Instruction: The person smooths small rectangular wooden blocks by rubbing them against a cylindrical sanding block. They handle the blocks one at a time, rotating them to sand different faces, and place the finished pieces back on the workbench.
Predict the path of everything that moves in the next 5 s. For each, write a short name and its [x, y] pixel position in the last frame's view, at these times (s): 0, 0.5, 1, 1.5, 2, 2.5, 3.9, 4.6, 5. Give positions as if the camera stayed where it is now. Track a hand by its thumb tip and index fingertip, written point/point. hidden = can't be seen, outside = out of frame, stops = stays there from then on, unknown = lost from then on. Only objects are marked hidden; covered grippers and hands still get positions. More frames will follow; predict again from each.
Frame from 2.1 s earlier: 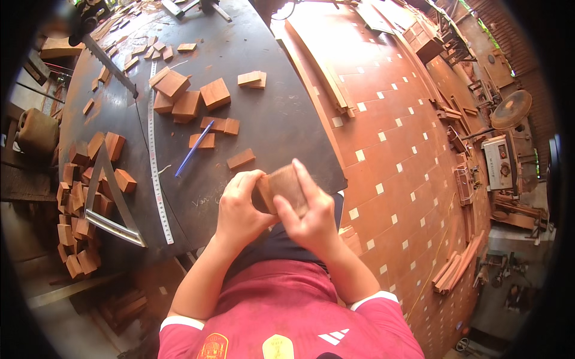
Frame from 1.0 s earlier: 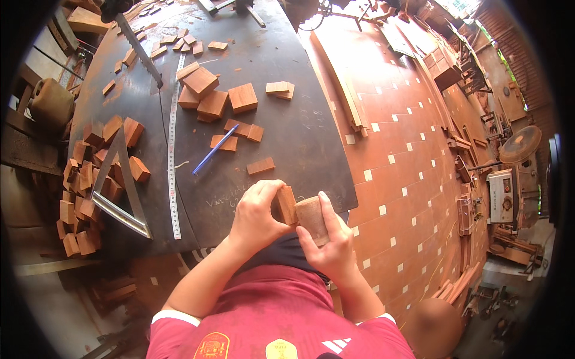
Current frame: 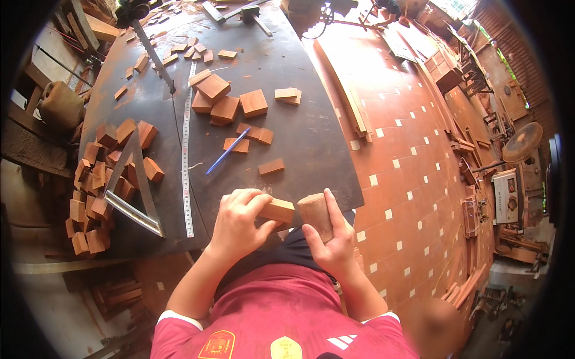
cylindrical sanding block: [315, 215] [305, 207] [308, 207] [315, 223] [311, 210] [307, 204] [314, 207] [334, 215] [345, 235]
rectangular wooden block: [277, 211] [282, 208] [287, 210] [291, 211] [291, 210] [289, 209] [293, 207] [287, 192] [315, 158]
left hand: [276, 222]/[269, 198] [281, 218]/[277, 201] [283, 219]/[280, 201] [283, 221]/[283, 203] [284, 221]/[284, 203] [282, 219]/[282, 202] [284, 218]/[285, 201] [291, 201]/[282, 186] [314, 165]/[309, 151]
right hand: [303, 227]/[328, 188] [293, 217]/[316, 178] [295, 218]/[317, 180] [302, 232]/[324, 194] [299, 222]/[320, 185] [296, 215]/[316, 176] [302, 216]/[322, 178] [325, 221]/[345, 189] [336, 240]/[357, 210]

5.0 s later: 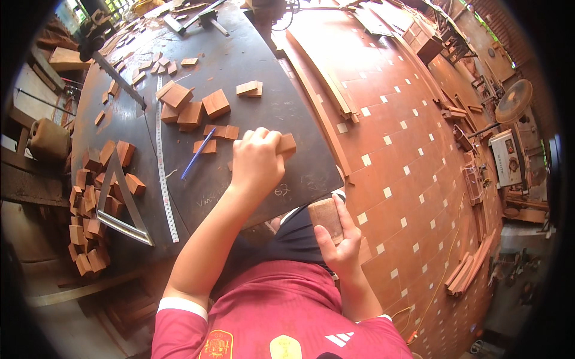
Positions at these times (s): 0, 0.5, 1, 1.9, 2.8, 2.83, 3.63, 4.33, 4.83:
cylindrical sanding block: [325, 219] [320, 212] [279, 184] [266, 209] [269, 184] [268, 191] [265, 192] [274, 175] [274, 184]
rectangular wooden block: [285, 145] [258, 175] [249, 188] [256, 190] [255, 194] [253, 192] [254, 188] stops
left hand: [284, 153]/[277, 140] [259, 185]/[245, 170] [262, 205]/[246, 170] [258, 207]/[250, 174] [255, 208]/[252, 174] [255, 207]/[252, 174] [263, 204]/[252, 169] stops
right hand: [316, 226]/[334, 192] [310, 221]/[327, 187] [271, 203]/[284, 157] [262, 223]/[267, 180] [272, 203]/[266, 163] [271, 212]/[263, 173] [275, 205]/[261, 171] [279, 200]/[265, 166] [277, 205]/[266, 175]

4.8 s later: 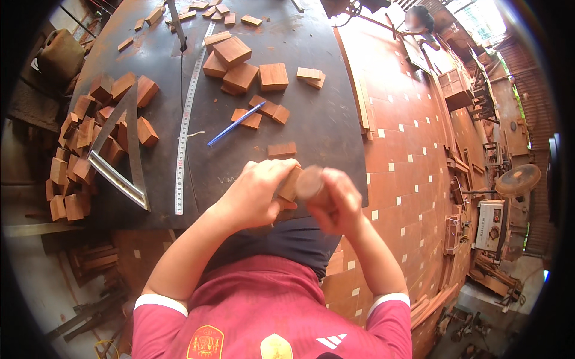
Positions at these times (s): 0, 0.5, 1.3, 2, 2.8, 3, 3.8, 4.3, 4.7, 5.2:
cylindrical sanding block: [314, 187] [309, 193] [312, 192] [329, 183] [320, 210] [314, 212] [285, 197] [296, 209] [285, 222] [278, 227]
rectangular wooden block: [289, 184] [290, 185] [290, 184] [298, 185] [258, 188] [256, 199] [256, 202] [262, 211] [264, 209] [265, 201]
left hand: [291, 204]/[294, 166] [283, 199]/[295, 167] [294, 204]/[296, 167] [296, 205]/[298, 166] [266, 204]/[246, 176] [269, 210]/[247, 182] [252, 215]/[261, 181] [265, 230]/[267, 189] [266, 226]/[265, 187] [257, 219]/[265, 185]
right hand: [305, 208]/[314, 177] [305, 211]/[315, 180] [304, 210]/[320, 175] [322, 194]/[342, 162] [309, 225]/[331, 191] [300, 227]/[324, 193] [276, 220]/[288, 186] [280, 224]/[310, 187] [273, 235]/[300, 198] [265, 240]/[297, 202]

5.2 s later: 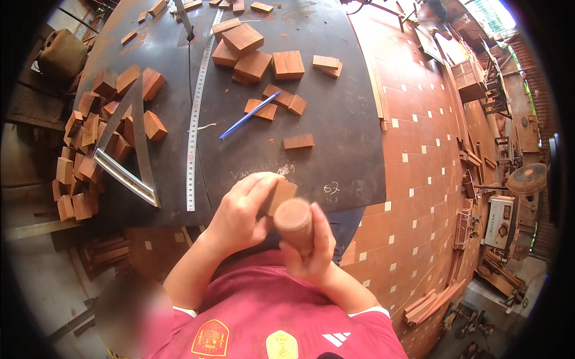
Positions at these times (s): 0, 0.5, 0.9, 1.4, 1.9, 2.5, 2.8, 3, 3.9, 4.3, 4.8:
cylindrical sanding block: [295, 223] [310, 196] [308, 202] [305, 225] [312, 209] [312, 222] [314, 214] [318, 198] [314, 218] [315, 225] [332, 211]
rectangular wooden block: [280, 196] [281, 199] [280, 199] [283, 200] [284, 200] [287, 204] [286, 202] [288, 201] [292, 200] [294, 200] [291, 187]
left hand: [272, 214]/[281, 179] [278, 212]/[283, 178] [280, 214]/[283, 178] stops
right hand: [280, 236]/[315, 199] [292, 214]/[327, 177] [289, 218]/[328, 182] [285, 237]/[324, 200] [288, 224]/[332, 184] [290, 230]/[331, 192] [290, 227]/[332, 189] [294, 215]/[336, 175] [293, 226]/[334, 183] [294, 233]/[335, 191] [310, 221]/[352, 188]

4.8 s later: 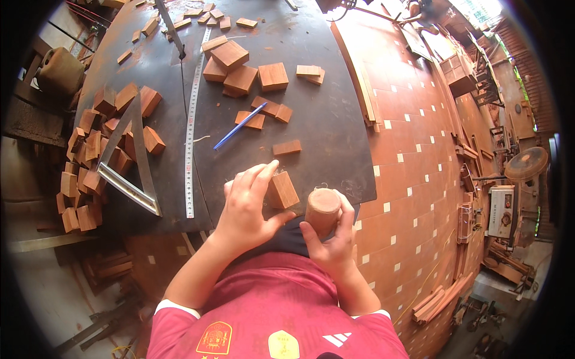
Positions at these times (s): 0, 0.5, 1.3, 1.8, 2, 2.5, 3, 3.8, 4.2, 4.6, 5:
cylindrical sanding block: [323, 211] [319, 204] [309, 214] [345, 210] [339, 209] [289, 172] [352, 201] [362, 183] [360, 185] [356, 187] [351, 196]
rectangular wooden block: [282, 190] [284, 190] [286, 189] [253, 167] [254, 181] [257, 178] [256, 182] [227, 155] [228, 163] [215, 157] [211, 142]
left hand: [290, 214]/[275, 161] [278, 209]/[281, 169] [283, 209]/[282, 170] [269, 184]/[243, 148] [272, 189]/[249, 169] [270, 186]/[259, 170] [260, 193]/[254, 164] [249, 173]/[223, 145] [243, 179]/[223, 145] [240, 168]/[212, 145] [231, 146]/[204, 129]
right hand: [302, 222]/[340, 187] [297, 218]/[331, 183] [293, 223]/[325, 188] [327, 217]/[359, 189] [320, 218]/[353, 189] [277, 185]/[298, 142] [341, 207]/[363, 179] [353, 191]/[375, 167] [351, 192]/[374, 166] [349, 191]/[370, 166] [344, 202]/[362, 175]

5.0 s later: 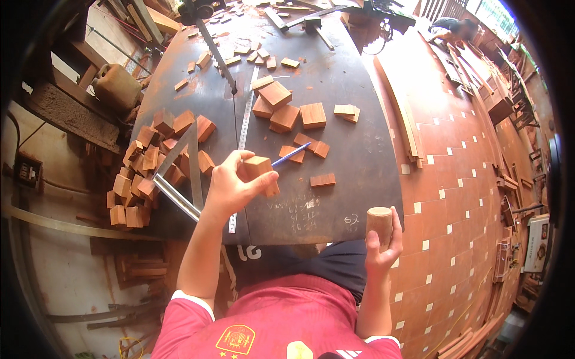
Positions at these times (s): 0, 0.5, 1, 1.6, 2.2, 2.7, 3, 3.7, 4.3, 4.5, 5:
cylindrical sanding block: [379, 227] [374, 237] [380, 230] [377, 235] [376, 242] [371, 245] [365, 243] [336, 226] [329, 234] [326, 223] [323, 220]
rectangular wooden block: [258, 170] [282, 114] stops
metal triangle square: [182, 174] [182, 174] [182, 174] [184, 157] [220, 103] stops
reddish wooden block: [205, 127] [205, 127] [205, 127] [205, 127] [205, 127] [199, 117] [267, 181] [305, 222] stops
left hand: [274, 175]/[252, 158] [291, 120]/[256, 87] [157, 189]/[147, 192] [178, 165]/[181, 169] [199, 123]/[191, 115] [208, 130]/[193, 112] [270, 201]/[259, 162] [310, 231]/[306, 209] [309, 231]/[309, 216] stops
right hand: [371, 232]/[391, 208] [365, 243]/[386, 217] [372, 239]/[389, 213] [367, 243]/[383, 218] [366, 251]/[383, 225] [362, 255]/[384, 224] [355, 253]/[376, 223] [322, 237]/[349, 203] [317, 242]/[340, 207] [316, 234]/[338, 199] [316, 233]/[334, 198]

